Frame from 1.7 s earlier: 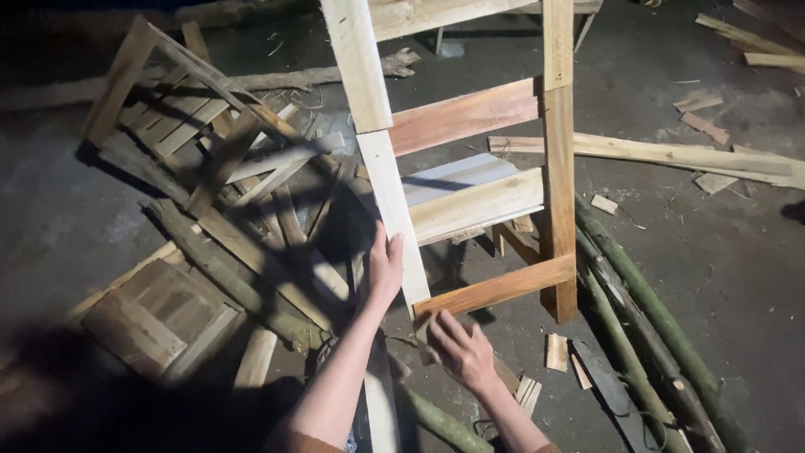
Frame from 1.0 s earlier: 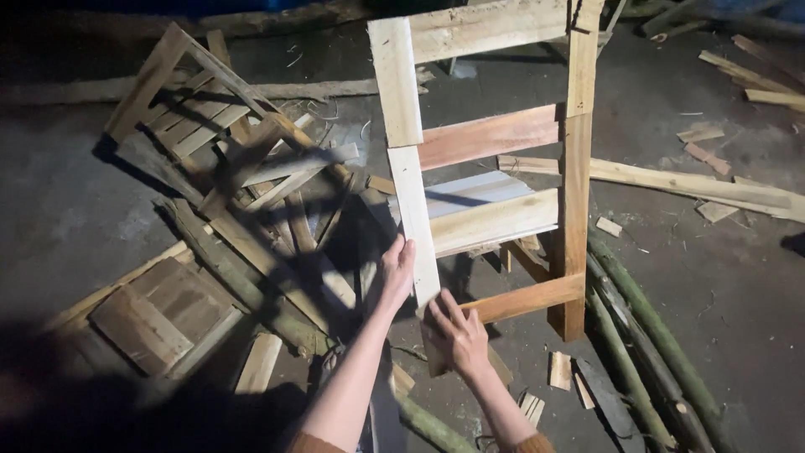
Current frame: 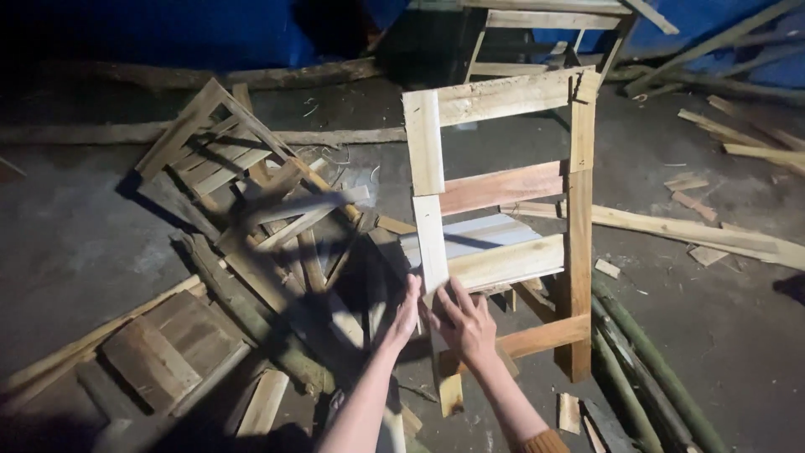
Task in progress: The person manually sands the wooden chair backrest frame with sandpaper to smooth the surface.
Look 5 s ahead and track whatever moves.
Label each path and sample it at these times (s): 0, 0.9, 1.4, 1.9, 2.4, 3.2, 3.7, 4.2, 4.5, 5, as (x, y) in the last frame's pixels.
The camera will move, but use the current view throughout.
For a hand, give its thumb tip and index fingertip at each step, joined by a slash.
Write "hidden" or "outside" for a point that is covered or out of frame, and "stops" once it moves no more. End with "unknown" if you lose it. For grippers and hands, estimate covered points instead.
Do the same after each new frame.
wooden chair with reddish back slat: (499, 233) (514, 244) (511, 246) (515, 248) (519, 251) stops
brown sandpaper strip: (440, 305) (445, 274) (443, 281) (443, 268) (448, 262) (446, 294) (448, 280) (448, 271) (447, 302) (443, 299)
left hand: (412, 273)/(420, 278) (452, 322)/(445, 316) (442, 317)/(436, 315) (431, 319)/(433, 317) (428, 320)/(433, 316) (428, 322)/(435, 313) (425, 329)/(428, 323) (457, 322)/(450, 305) (429, 324)/(433, 321) (429, 326)/(432, 321)
right hand: (432, 313)/(439, 289) (438, 283)/(446, 259) (437, 291)/(441, 266) (436, 283)/(441, 253) (440, 276)/(446, 250) (443, 307)/(447, 280) (446, 295)/(449, 266) (442, 289)/(446, 258) (444, 318)/(448, 289) (443, 316)/(445, 285)

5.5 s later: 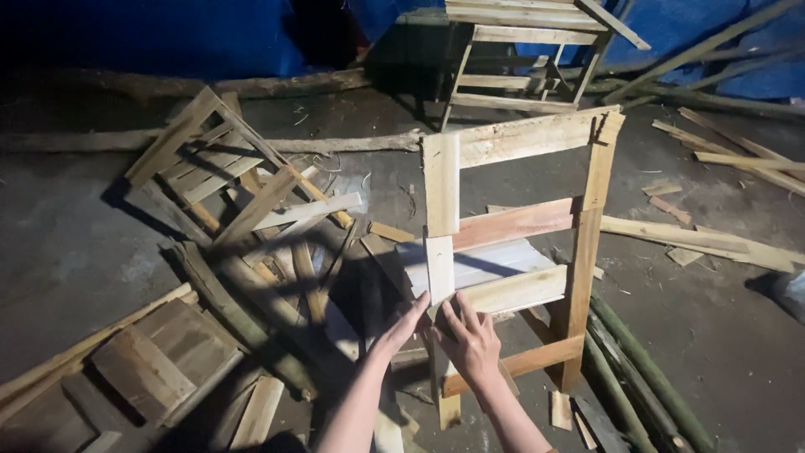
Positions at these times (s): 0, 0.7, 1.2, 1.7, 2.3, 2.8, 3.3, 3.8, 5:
wooden chair with reddish back slat: (506, 262) (503, 254) (513, 263) (500, 262) (480, 252) (482, 252) (481, 250) (483, 252) (489, 255)
brown sandpaper strip: (441, 317) (454, 294) (442, 258) (472, 254) (496, 243) (472, 255) (472, 250) (483, 244) (466, 243)
left hand: (426, 297)/(437, 295) (433, 301)/(430, 291) (444, 304)/(443, 307) (421, 316)/(425, 307) (414, 302)/(408, 310) (415, 303)/(406, 314) (415, 303)/(406, 313) (417, 305)/(409, 314) (421, 305)/(412, 313)
right hand: (439, 327)/(445, 302) (447, 306)/(463, 279) (432, 270)/(446, 247) (468, 255)/(475, 236) (483, 252)/(505, 223) (462, 261)/(477, 233) (463, 255)/(475, 227) (471, 247)/(487, 220) (460, 252)/(477, 225)

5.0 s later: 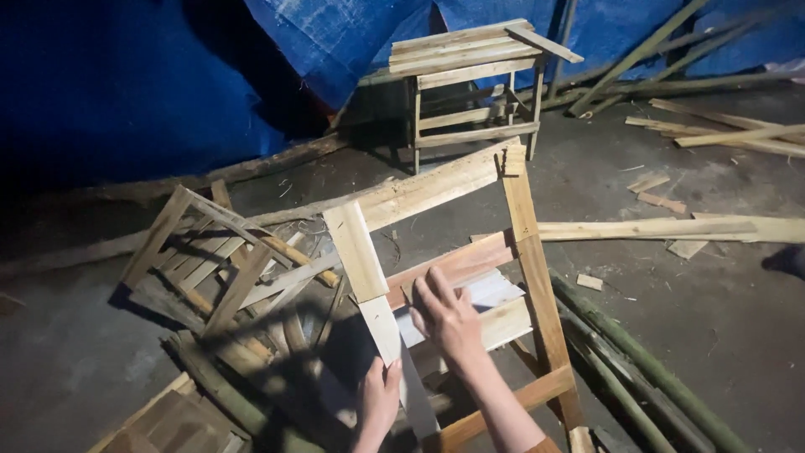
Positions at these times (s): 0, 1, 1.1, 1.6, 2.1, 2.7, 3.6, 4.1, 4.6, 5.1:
wooden chair with reddish back slat: (455, 297) (447, 298) (450, 299) (448, 294) (445, 293) stops
brown sandpaper strip: (414, 297) (477, 253) (472, 257) (437, 297) (442, 290) (485, 334) (479, 327) (471, 337) (468, 339) (461, 350)
right hand: (412, 306)/(419, 278) (465, 265)/(482, 238) (461, 265)/(478, 242) (431, 302)/(438, 275) (433, 303)/(439, 274) (479, 340)/(494, 311) (471, 330)/(483, 303) (466, 338)/(477, 312) (468, 349)/(472, 321) (464, 363)/(465, 332)

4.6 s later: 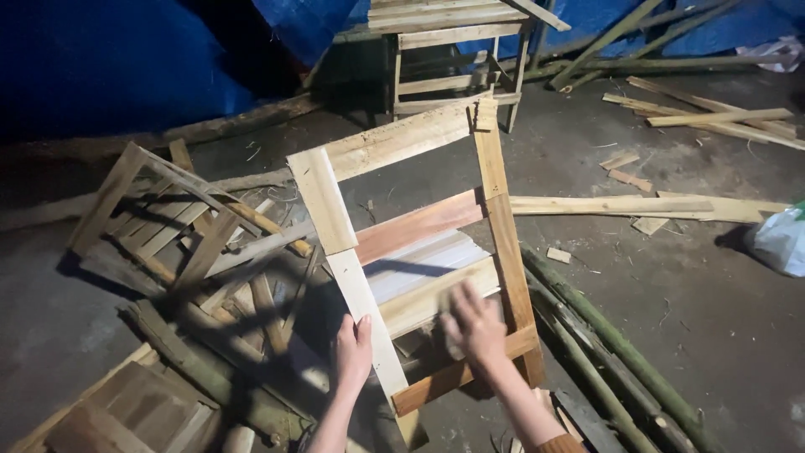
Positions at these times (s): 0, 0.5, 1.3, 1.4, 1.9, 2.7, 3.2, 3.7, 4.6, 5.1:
brown sandpaper strip: (448, 306) (440, 316) (435, 314) (433, 316) (429, 319) (398, 325) (397, 326) (394, 326) (409, 330) (406, 333)
right hand: (447, 315)/(453, 288) (442, 329)/(445, 299) (436, 324)/(444, 295) (434, 329)/(438, 299) (427, 323)/(428, 300) (395, 322)/(400, 305) (398, 330)/(402, 304) (397, 333)/(394, 303) (407, 334)/(406, 310) (411, 348)/(406, 314)

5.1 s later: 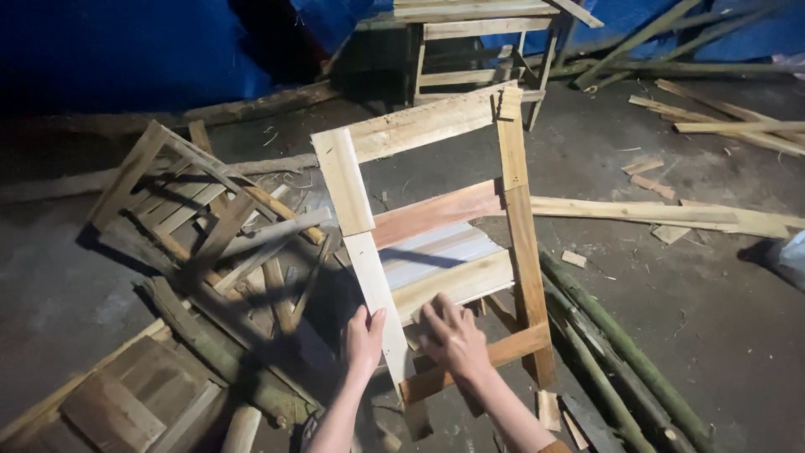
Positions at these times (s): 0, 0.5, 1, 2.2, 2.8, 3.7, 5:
wooden chair with reddish back slat: (440, 245) (444, 248) (447, 247) (442, 246) (447, 247) (448, 247) (483, 363)
brown sandpaper strip: (421, 322) (423, 323) (424, 325) (466, 295) (443, 311) (461, 309) (461, 418)
left hand: (381, 314)/(376, 320) (383, 315)/(378, 318) (384, 316)/(378, 324) (382, 315)/(377, 321) (385, 316)/(379, 324) (386, 316)/(380, 325) (419, 445)/(411, 431)
right hand: (425, 338)/(422, 304) (426, 334)/(426, 306) (422, 330)/(423, 309) (467, 304)/(471, 279) (437, 317)/(440, 295) (463, 311)/(461, 290) (463, 440)/(466, 397)

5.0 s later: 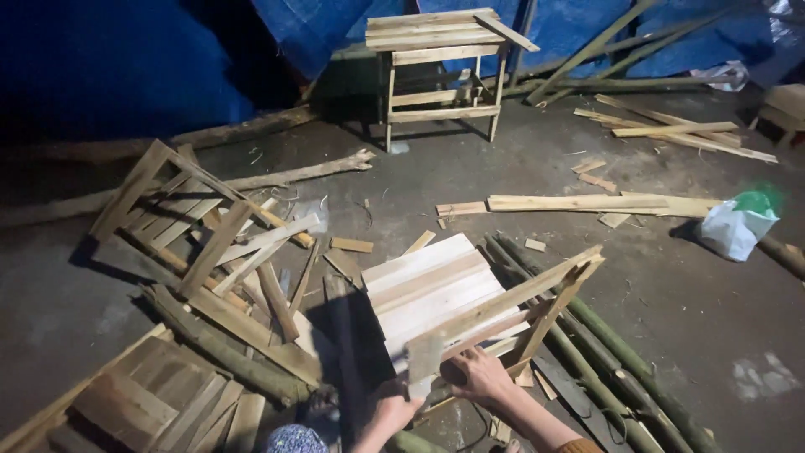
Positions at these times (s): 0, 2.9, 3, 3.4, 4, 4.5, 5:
wooden chair with reddish back slat: (468, 321) (454, 323) (454, 323) (454, 323) (485, 307) stops
brown sandpaper strip: (453, 372) hidden (481, 348) (488, 383) (478, 360) (514, 342) (532, 337)

